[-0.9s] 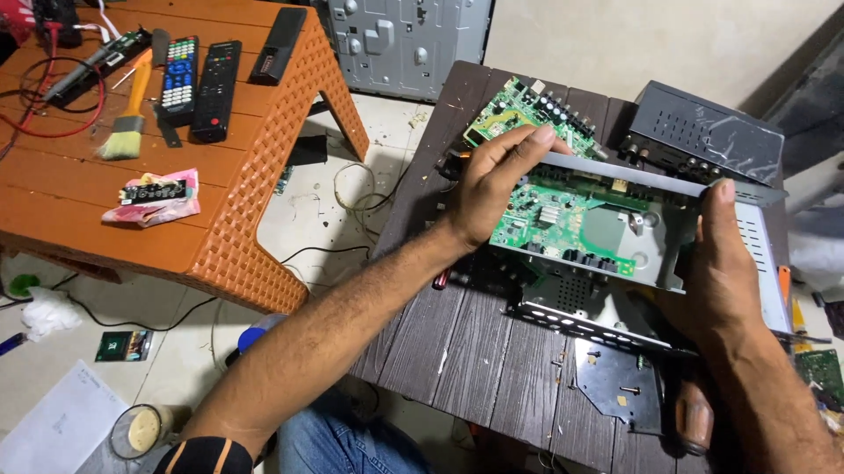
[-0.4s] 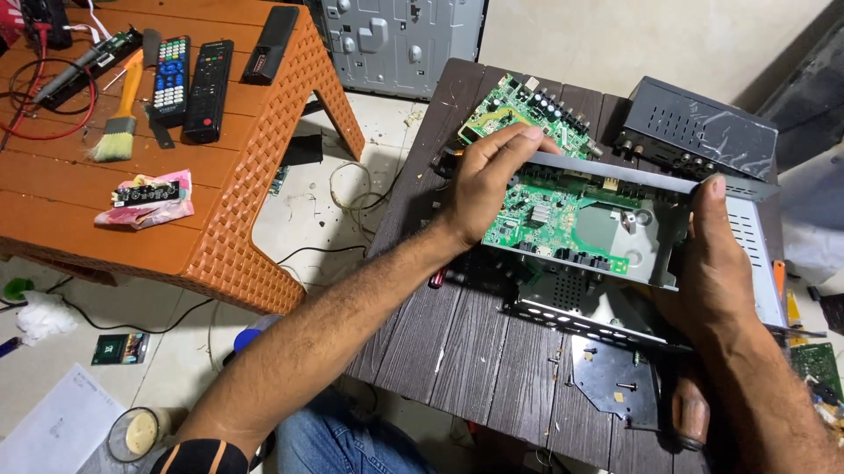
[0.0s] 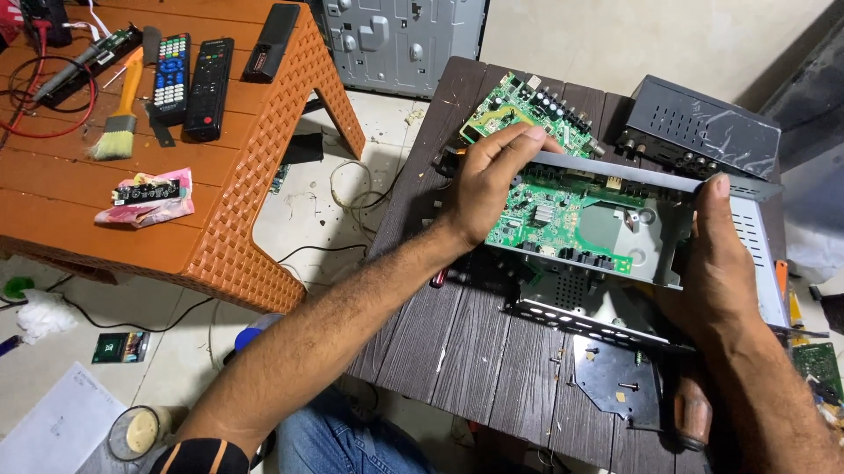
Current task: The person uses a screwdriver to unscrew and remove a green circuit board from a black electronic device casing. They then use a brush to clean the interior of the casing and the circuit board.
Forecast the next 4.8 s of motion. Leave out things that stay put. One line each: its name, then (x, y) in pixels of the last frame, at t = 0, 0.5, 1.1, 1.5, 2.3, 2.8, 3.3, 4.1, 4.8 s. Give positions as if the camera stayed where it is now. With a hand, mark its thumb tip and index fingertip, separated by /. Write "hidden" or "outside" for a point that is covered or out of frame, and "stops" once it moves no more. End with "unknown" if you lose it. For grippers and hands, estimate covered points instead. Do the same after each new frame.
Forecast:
left hand: (535, 133)/(560, 155) (537, 134)/(560, 156) (536, 135)/(559, 154) (536, 132)/(549, 153) (533, 126)/(553, 151) (536, 129)/(558, 152) (533, 130)/(553, 151) (534, 126)/(544, 149) (532, 127)/(539, 153)
right hand: (718, 175)/(655, 183) (721, 174)/(658, 180) (720, 172)/(657, 175) (725, 172)/(672, 177) (724, 170)/(664, 177) (725, 174)/(657, 185) (720, 171)/(660, 181) (722, 174)/(666, 174) (730, 180)/(642, 188)

